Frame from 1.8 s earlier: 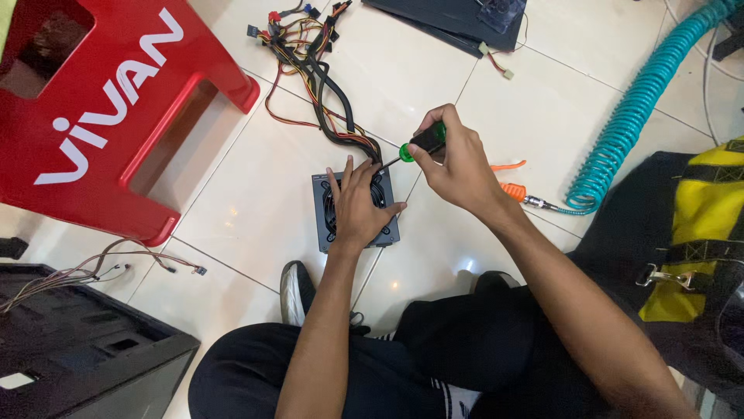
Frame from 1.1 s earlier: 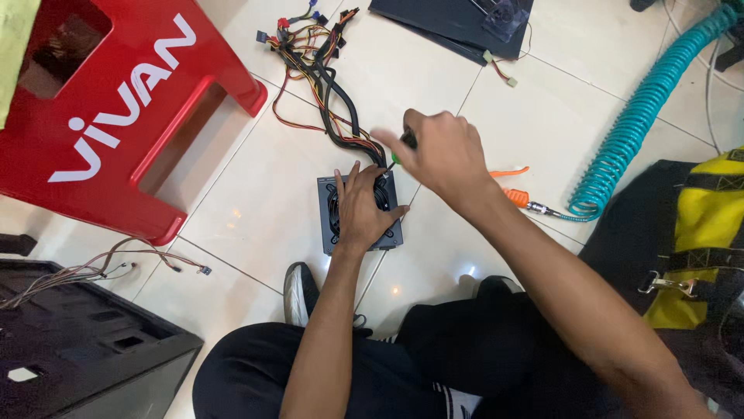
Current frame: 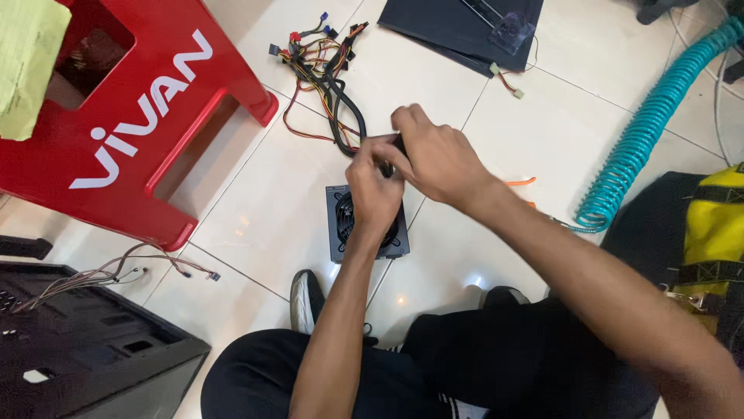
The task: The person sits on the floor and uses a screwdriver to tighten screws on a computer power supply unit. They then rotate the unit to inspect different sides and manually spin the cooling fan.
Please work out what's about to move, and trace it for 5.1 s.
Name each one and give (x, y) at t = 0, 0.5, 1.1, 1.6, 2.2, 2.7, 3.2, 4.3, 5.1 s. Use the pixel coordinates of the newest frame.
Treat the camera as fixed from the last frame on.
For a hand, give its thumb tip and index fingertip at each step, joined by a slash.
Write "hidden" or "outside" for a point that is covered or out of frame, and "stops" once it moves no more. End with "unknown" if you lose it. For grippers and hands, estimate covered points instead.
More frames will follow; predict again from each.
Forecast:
green and black screwdriver: (393, 151) (394, 152) (395, 156) (397, 155) (389, 152) (404, 147) (403, 151) (490, 147) (361, 161)
left hand: (400, 165)/(396, 141) (399, 166)/(379, 143) (409, 175)/(410, 138) (412, 166)/(408, 143) (415, 169)/(392, 144) (403, 196)/(395, 181) (400, 191)/(394, 181) (438, 250)/(437, 238) (336, 212)/(330, 190)
right hand: (379, 151)/(398, 134) (370, 155)/(395, 142) (391, 155)/(389, 137) (396, 154)/(392, 131) (381, 160)/(382, 144) (379, 152)/(397, 145) (399, 163)/(390, 138) (497, 133)/(506, 118) (357, 161)/(364, 146)

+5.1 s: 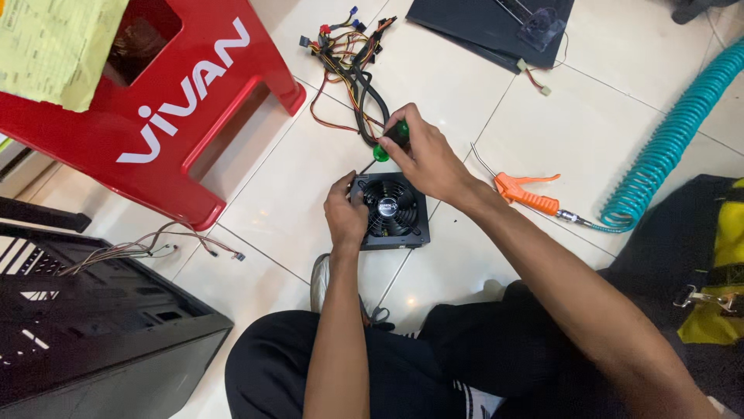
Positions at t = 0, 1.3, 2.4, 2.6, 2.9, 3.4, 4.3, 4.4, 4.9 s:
green and black screwdriver: (388, 145) (353, 152) (343, 144) (345, 148) (344, 149) (345, 159) (352, 141) stops
left hand: (359, 198)/(353, 177) (357, 198)/(357, 178) (350, 148)/(340, 151) (357, 169)/(357, 124) (367, 145)/(340, 138) (360, 170)/(358, 131) (363, 149)/(357, 167) (367, 137)/(356, 132) (370, 157)/(356, 114)
right hand: (385, 145)/(392, 131) (330, 126)/(340, 130) (316, 147)/(337, 130) (343, 150)/(337, 136) (340, 134)/(347, 120) (334, 148)/(330, 132) (318, 140)/(346, 125) (339, 138)/(344, 127) (342, 155)/(328, 126)

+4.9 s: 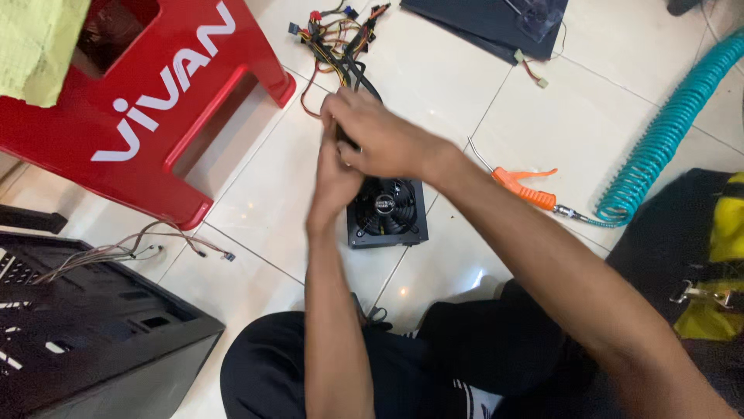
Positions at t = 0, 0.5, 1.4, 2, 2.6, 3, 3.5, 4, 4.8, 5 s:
green and black screwdriver: (346, 142) (347, 143) (354, 138) (549, 161) (509, 183) (472, 226) (470, 226) (459, 238) (441, 233) (437, 233)
left hand: (366, 155)/(351, 109) (363, 156)/(364, 132) (359, 186)/(349, 174) (457, 229)/(464, 226) (450, 240)/(444, 238) (426, 254)/(424, 238) (418, 247)/(426, 235) (420, 245)/(423, 238) (457, 254)/(427, 212) (441, 243)/(447, 212)
right hand: (337, 154)/(322, 123) (329, 126)/(342, 123) (343, 146)/(343, 137) (559, 147)/(562, 141) (508, 188)/(520, 173) (469, 237)/(481, 217) (464, 238)/(474, 215) (437, 241)/(454, 244) (437, 227)/(427, 204) (437, 232)/(436, 209)

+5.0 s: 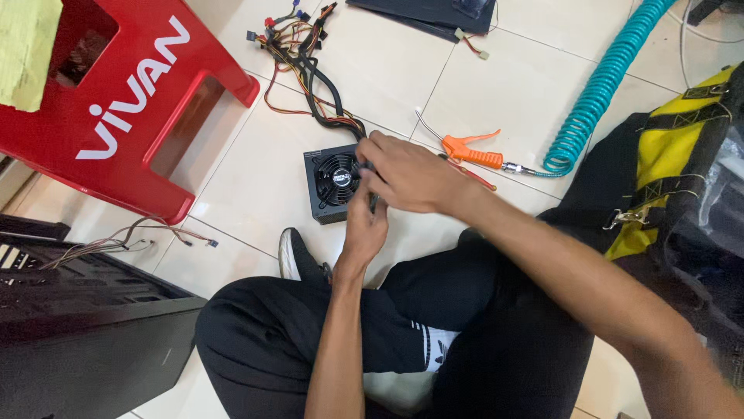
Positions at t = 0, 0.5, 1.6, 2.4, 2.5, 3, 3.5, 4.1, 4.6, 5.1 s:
green and black screwdriver: (372, 186) (373, 172) (359, 171) (376, 179) (370, 173) (375, 179) (379, 174) (385, 170) (471, 131) (364, 167)
left hand: (383, 198)/(383, 169) (381, 183)/(379, 168) (371, 181)/(364, 178) (381, 187)/(394, 176) (372, 195)/(381, 193) (381, 215)/(374, 201) (381, 209)/(375, 205) (380, 203)/(375, 201) (412, 211)/(413, 211) (343, 222)/(309, 223)
right hand: (362, 179)/(364, 163) (375, 190)/(371, 162) (350, 186)/(368, 170) (375, 193)/(366, 170) (358, 176)/(373, 163) (363, 166)/(367, 166) (376, 196)/(367, 170) (384, 188)/(367, 164) (467, 141)/(472, 107) (366, 173)/(369, 145)

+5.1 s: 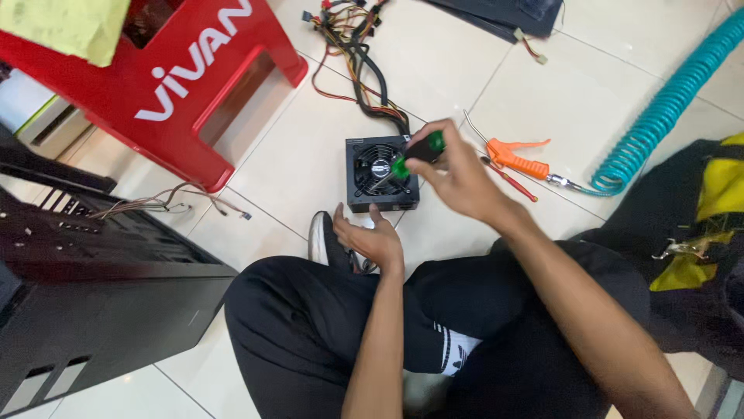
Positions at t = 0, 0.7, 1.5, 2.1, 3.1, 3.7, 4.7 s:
green and black screwdriver: (410, 161) (361, 183) (315, 180) (321, 177) (323, 184) hidden (329, 184)
left hand: (375, 213)/(342, 210) (370, 208)/(348, 207) (340, 200)/(333, 170) (347, 192)/(345, 171) (349, 192)/(343, 181) (348, 194)/(328, 185) (353, 211)/(353, 207)
right hand: (412, 166)/(419, 138) (363, 188)/(364, 166) (318, 195)/(308, 177) (318, 191)/(316, 179) (317, 196)/(321, 167) (308, 188)/(308, 181) (325, 170)/(326, 169)

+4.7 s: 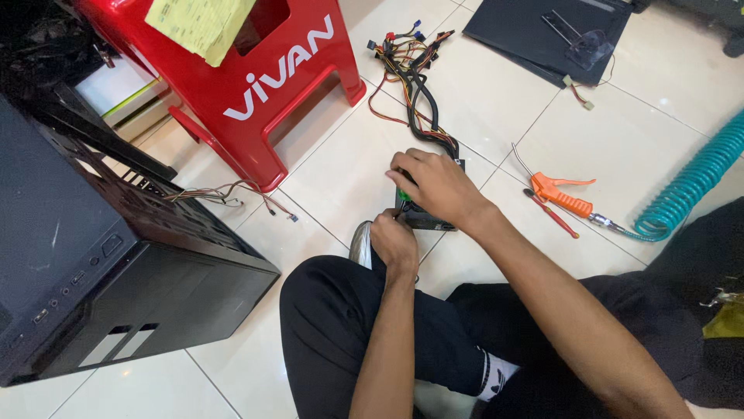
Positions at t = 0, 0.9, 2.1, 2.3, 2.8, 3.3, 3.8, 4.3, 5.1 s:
green and black screwdriver: (406, 189) (412, 185) (545, 158) (570, 177) (555, 173) (516, 198) stops
black power supply with cables: (432, 194) (432, 194) (432, 194) (432, 194) (432, 194) (433, 189) (433, 187) (447, 184) (430, 180)
left hand: (401, 223)/(400, 220) (400, 226)/(395, 224) (489, 238)/(475, 233) (490, 247)/(483, 241) (476, 209)/(444, 199) (470, 211)/(403, 178) (464, 202)/(394, 176) (442, 187)/(408, 183) (446, 167)/(410, 150)
right hand: (397, 177)/(396, 177) (402, 197)/(395, 180) (547, 158)/(552, 135) (570, 182)/(574, 161) (556, 182)/(562, 169) (526, 229)/(525, 203) (468, 194)/(472, 197) (454, 177)/(452, 169) (435, 179)/(449, 156)

